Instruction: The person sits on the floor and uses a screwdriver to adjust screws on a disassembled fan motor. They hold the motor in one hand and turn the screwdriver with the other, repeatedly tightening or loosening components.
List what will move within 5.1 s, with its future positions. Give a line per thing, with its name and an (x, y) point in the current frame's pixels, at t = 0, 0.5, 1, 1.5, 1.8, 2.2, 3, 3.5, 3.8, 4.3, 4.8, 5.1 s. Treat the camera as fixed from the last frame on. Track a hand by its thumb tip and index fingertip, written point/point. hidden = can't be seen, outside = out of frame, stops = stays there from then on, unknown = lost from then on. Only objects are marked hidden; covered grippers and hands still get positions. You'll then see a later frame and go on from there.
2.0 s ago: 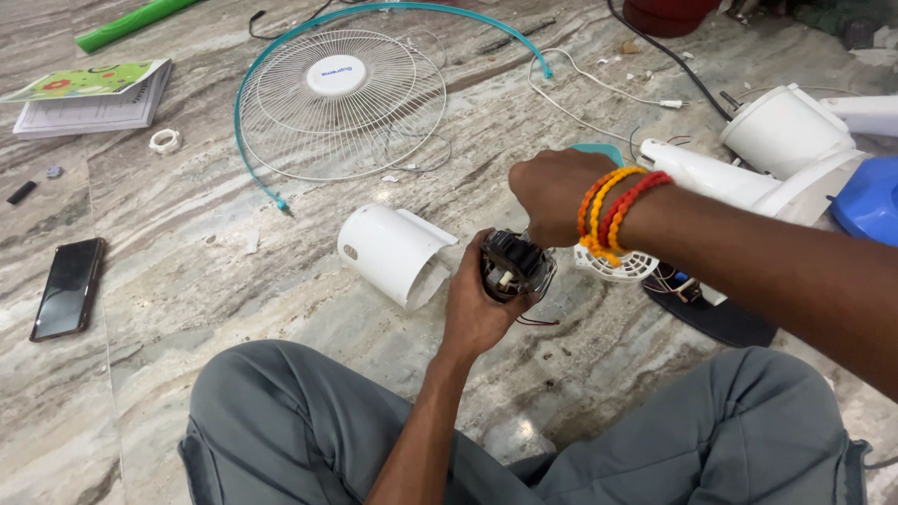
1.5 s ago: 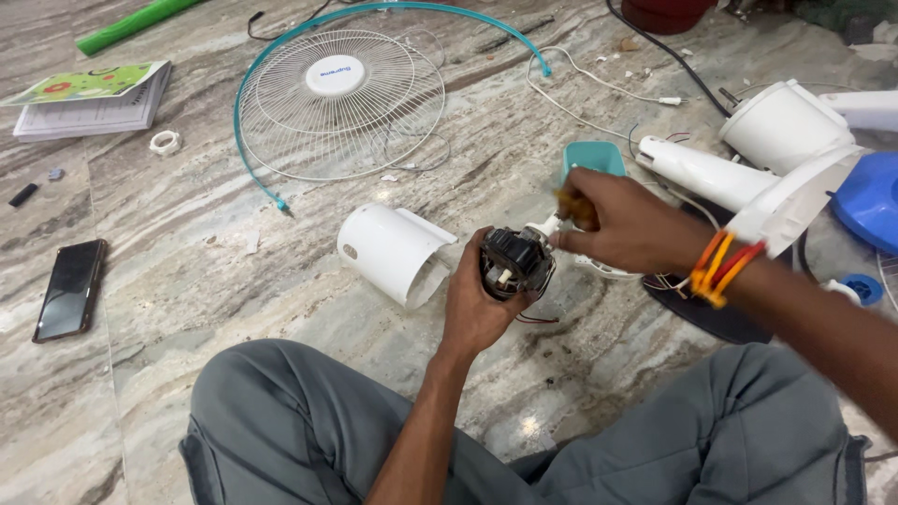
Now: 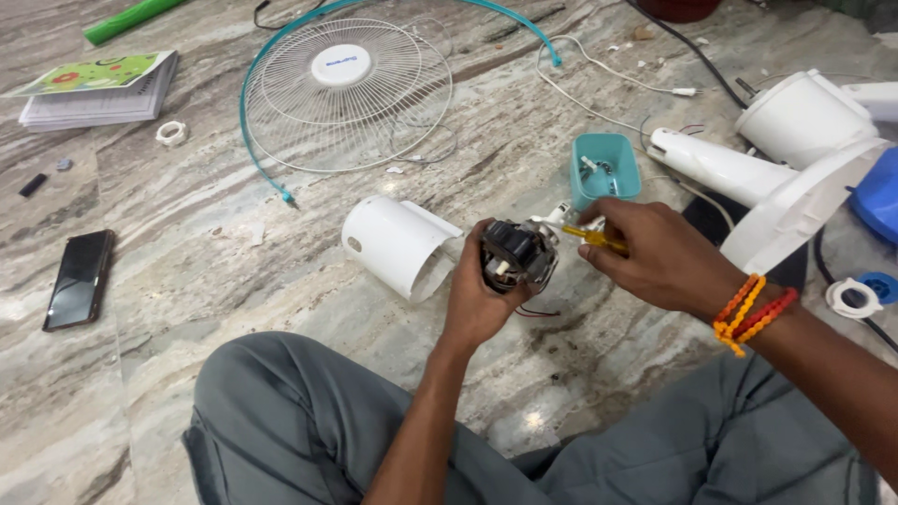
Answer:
yellow-handled screwdriver: (589, 236) (593, 229) (580, 228) (573, 226) (557, 224) (543, 235) hidden hidden hidden (553, 223) (593, 164) (566, 233)
right hand: (586, 255)/(589, 226) (590, 241)/(596, 224) (570, 242)/(577, 229) (562, 240)/(572, 226) (557, 231)/(576, 225) (539, 223)/(574, 218) (548, 221)/(572, 214) (560, 231)/(574, 222) (558, 231)/(568, 219) (560, 232)/(567, 216) (602, 185)/(601, 198) (549, 264)/(550, 249)

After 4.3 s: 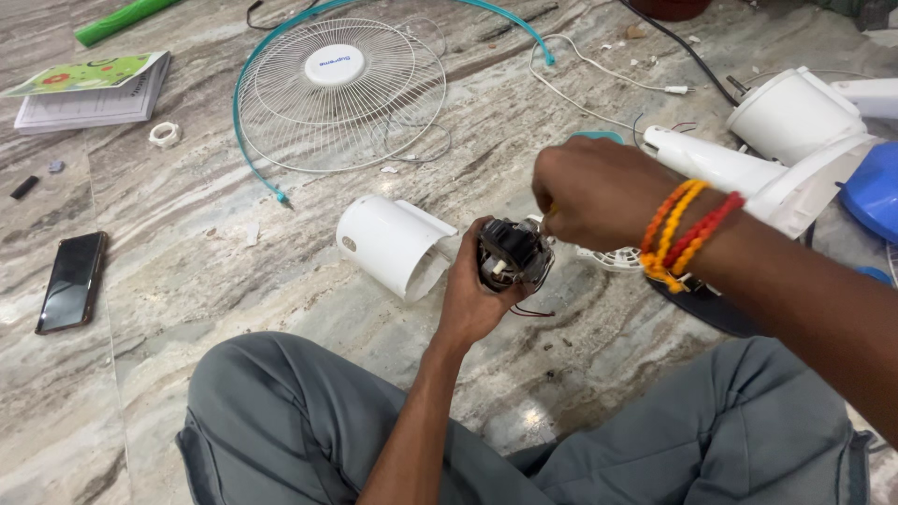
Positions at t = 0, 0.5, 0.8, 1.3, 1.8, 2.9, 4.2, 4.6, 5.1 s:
yellow-handled screwdriver: (546, 220) (585, 162) (560, 231) (550, 229) (534, 255) (569, 231) (606, 275) (613, 238) (569, 238)
left hand: (538, 289)/(494, 218) (535, 288)/(495, 219) (536, 288)/(493, 217) (537, 290)/(496, 217) (536, 289)/(494, 217) (532, 269)/(502, 225) (531, 265)/(500, 223) (534, 268)/(501, 222) (536, 276)/(498, 220)
right hand: (553, 229)/(560, 213) (594, 182)/(594, 195) (542, 262)/(544, 247) (539, 257)/(541, 245) (546, 266)/(541, 243) (563, 248)/(575, 242) (596, 286)/(596, 304) (579, 251)/(594, 263) (531, 259)/(554, 242)

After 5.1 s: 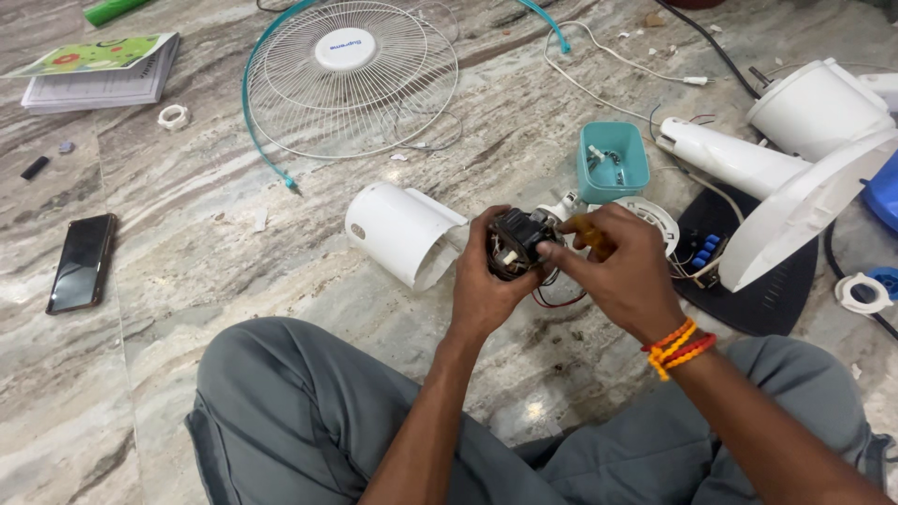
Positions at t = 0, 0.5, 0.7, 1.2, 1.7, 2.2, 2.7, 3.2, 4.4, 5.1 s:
yellow-handled screwdriver: (581, 230) (642, 276) (600, 309) (593, 308) (621, 272) (561, 240) (553, 243) (583, 207) (650, 226) (637, 272)
black plastic motor gearbox: (521, 233) (519, 231) (520, 230) (523, 231) (524, 231) (531, 232) (523, 232) (534, 212) (594, 240) (597, 282)
right hand: (542, 250)/(565, 234) (611, 285)/(616, 294) (591, 323)/(609, 326) (595, 324)/(605, 321) (616, 285)/(630, 281) (528, 259)/(560, 220) (534, 262)/(546, 222) (555, 235)/(567, 208) (622, 251)/(617, 239) (616, 291)/(619, 281)

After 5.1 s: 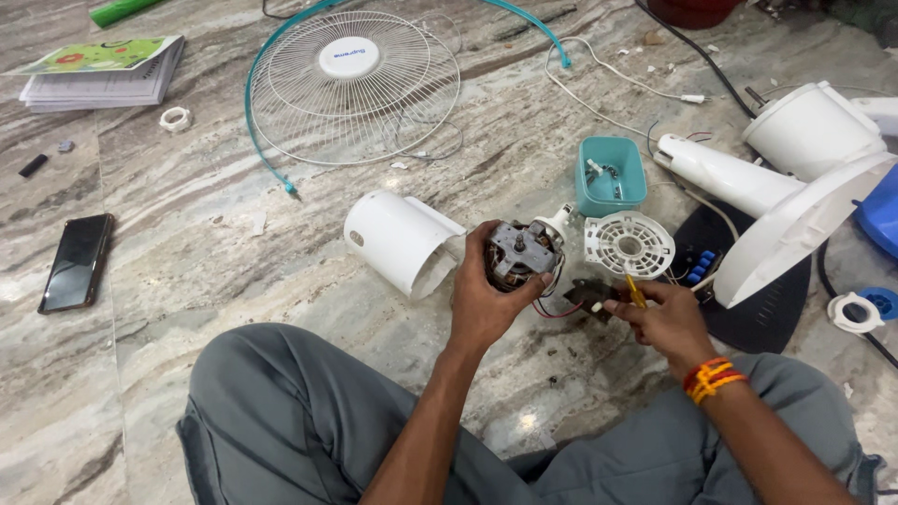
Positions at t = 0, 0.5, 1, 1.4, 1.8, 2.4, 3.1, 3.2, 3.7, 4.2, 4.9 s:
metal fan motor: (522, 254) (522, 252) (526, 253) (511, 250) (498, 253) (505, 258) (509, 252) (510, 251) (530, 238) (548, 217) (544, 242)
yellow-handled screwdriver: (633, 288) (610, 290) (619, 281) (609, 279) (617, 275) (594, 274) (597, 272) (597, 273) (616, 267) (619, 268) (601, 272)
black plastic motor gearbox: (592, 297) (580, 290) (569, 277) stops
left hand: (550, 279)/(498, 223) (550, 277)/(499, 223) (554, 278)/(492, 217) (540, 268)/(489, 227) (484, 245)/(465, 243) (457, 239)/(489, 238) (446, 233)/(501, 237) (447, 231)/(501, 229) (489, 245)/(493, 216) (525, 250)/(513, 222) (490, 230)/(493, 241)
right hand: (611, 307)/(615, 296) (591, 306)/(604, 279) (601, 285)/(611, 287) (587, 278)/(602, 305) (590, 272)/(589, 289) (575, 280)/(574, 303) (572, 279)/(571, 300) (573, 281)/(572, 302) (596, 269)/(589, 293) (597, 270)/(595, 293) (582, 279)/(581, 303)

